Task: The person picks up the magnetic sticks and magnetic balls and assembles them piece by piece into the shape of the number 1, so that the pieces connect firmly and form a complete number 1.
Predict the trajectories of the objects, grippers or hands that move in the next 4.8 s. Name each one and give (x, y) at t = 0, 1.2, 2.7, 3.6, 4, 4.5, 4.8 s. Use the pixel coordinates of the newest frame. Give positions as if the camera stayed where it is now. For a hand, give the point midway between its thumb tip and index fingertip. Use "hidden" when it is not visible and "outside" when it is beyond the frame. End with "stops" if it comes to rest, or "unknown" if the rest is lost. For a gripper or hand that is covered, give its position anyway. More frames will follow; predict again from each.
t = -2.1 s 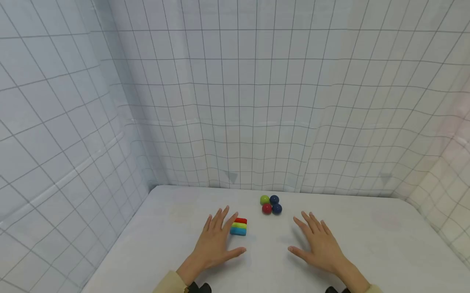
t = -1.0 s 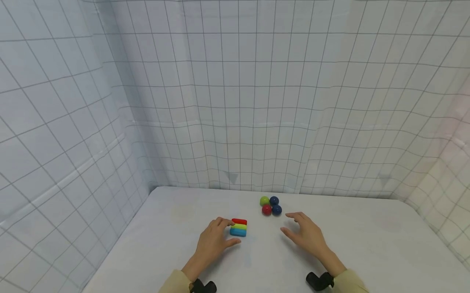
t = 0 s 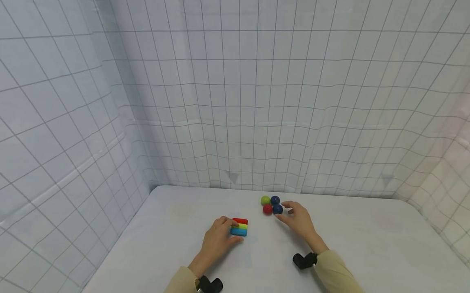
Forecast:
light blue magnetic stick: (239, 233) (239, 233) (243, 236) (253, 237) (258, 236) (263, 235) (265, 234)
left hand: (232, 233) (233, 233) (237, 237) (247, 238) (252, 238) (257, 236) (259, 235)

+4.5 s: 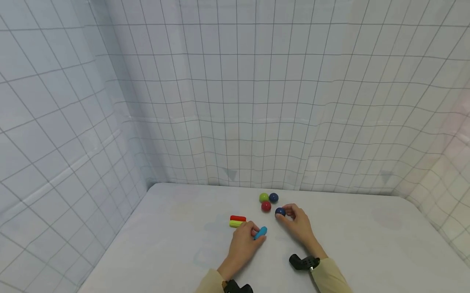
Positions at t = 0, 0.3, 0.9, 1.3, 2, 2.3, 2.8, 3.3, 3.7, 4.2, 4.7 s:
light blue magnetic stick: (261, 233) (263, 231) (266, 230) (267, 229) stops
left hand: (255, 234) (257, 232) (260, 231) (261, 230) stops

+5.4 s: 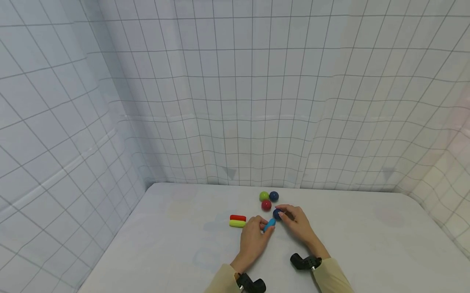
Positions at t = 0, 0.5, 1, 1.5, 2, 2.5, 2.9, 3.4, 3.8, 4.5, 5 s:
left hand: (264, 225) (264, 225) (264, 225) (264, 225) (264, 225) (266, 225) (267, 225) (268, 224) (268, 224) (265, 218) (263, 209)

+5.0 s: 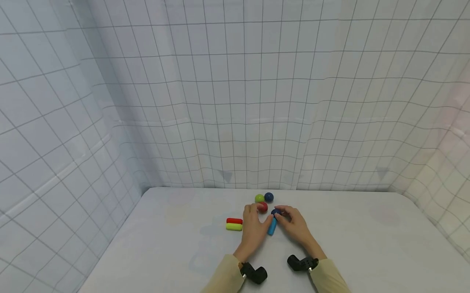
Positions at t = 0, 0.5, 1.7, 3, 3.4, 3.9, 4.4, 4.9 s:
red magnetic ball: (262, 208) (262, 208) (261, 207) (261, 210) (262, 212) (262, 216) (262, 220) (261, 223)
left hand: (260, 211) (258, 207) (256, 204) (256, 208) (257, 210) (256, 215) (257, 220) (255, 224)

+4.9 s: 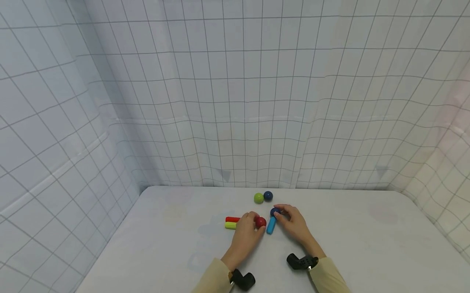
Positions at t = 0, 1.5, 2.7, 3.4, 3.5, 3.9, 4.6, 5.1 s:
red magnetic ball: (261, 222) (260, 232) (261, 234) (262, 236) stops
left hand: (255, 223) (254, 232) (255, 235) (256, 237) stops

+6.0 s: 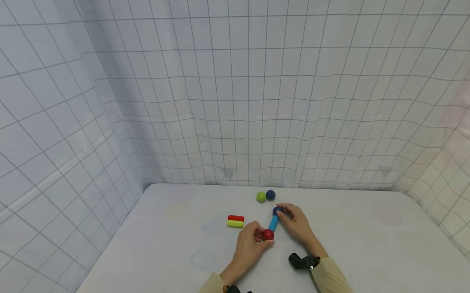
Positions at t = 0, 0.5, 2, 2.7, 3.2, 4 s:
right hand: (270, 209) (270, 209) (271, 208) (279, 206) (278, 216) (273, 228)

